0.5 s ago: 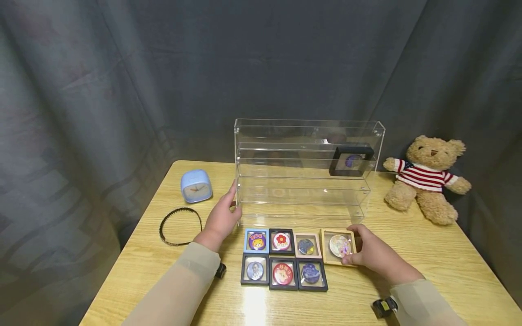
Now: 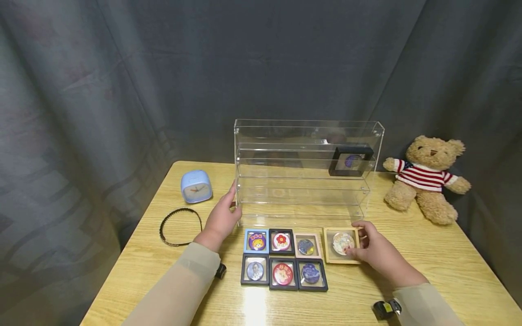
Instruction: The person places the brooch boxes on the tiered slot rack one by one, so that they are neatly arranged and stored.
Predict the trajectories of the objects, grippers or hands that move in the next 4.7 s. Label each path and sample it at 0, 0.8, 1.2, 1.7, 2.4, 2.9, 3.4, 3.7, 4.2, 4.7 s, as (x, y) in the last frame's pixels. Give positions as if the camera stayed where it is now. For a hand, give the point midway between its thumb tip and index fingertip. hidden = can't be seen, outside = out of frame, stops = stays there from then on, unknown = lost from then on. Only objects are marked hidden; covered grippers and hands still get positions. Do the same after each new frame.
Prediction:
yellow box with pale brooch: (342, 245) (343, 220) (334, 196) (328, 165) (324, 149) (322, 156) (319, 161) stops
right hand: (353, 239) (362, 213) (355, 188) (351, 156) (346, 139) (342, 145) (339, 151) (340, 152) (342, 158) (334, 190)

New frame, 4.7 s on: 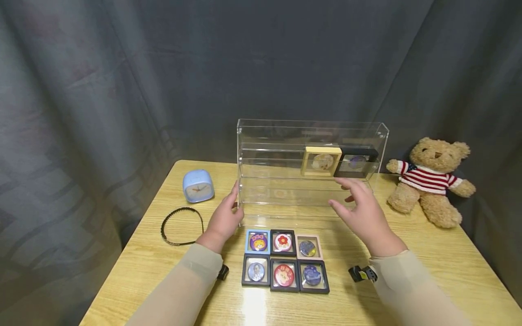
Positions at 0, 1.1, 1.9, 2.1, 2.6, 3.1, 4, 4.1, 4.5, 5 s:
pink box with blue and yellow brooch: (308, 247) (308, 247) (309, 247) (309, 247) (311, 249) (311, 251) (335, 193) (338, 188) (346, 181) (352, 186)
right hand: (337, 192) (314, 243) (314, 249) (314, 250) (313, 243) (317, 244) (346, 191) (349, 185) (357, 177) (364, 182)

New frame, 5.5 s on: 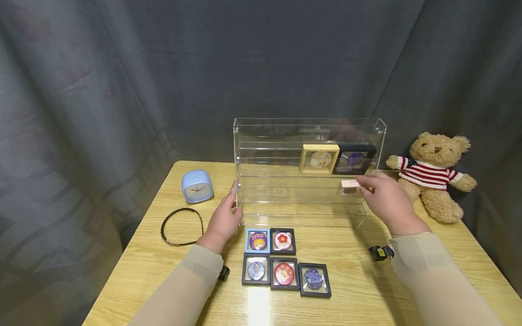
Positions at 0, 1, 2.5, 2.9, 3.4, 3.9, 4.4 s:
small black box with blue brooch: (314, 280) (314, 280) (314, 280) (315, 278) (315, 275) (320, 263) (325, 231)
right hand: (364, 184) (362, 185) (320, 285) (322, 286) (321, 274) (327, 260) (332, 229)

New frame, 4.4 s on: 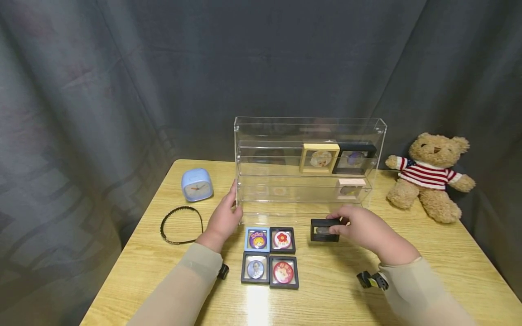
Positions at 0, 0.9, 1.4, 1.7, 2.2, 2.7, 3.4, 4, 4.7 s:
small black box with blue brooch: (325, 230) (334, 182) (331, 175) (330, 180) (328, 187) (327, 190) stops
right hand: (332, 228) (346, 176) (345, 170) (343, 175) (338, 181) (338, 183) (339, 184) (340, 186) (324, 207)

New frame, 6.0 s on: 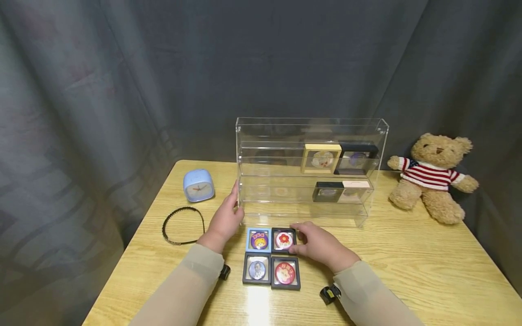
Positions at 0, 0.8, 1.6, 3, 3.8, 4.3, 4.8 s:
black box with red flower brooch: (284, 240) (288, 239) (303, 196) (306, 182) (304, 187) stops
right hand: (292, 241) (296, 237) (314, 192) (317, 177) (316, 182) (315, 184) (307, 193)

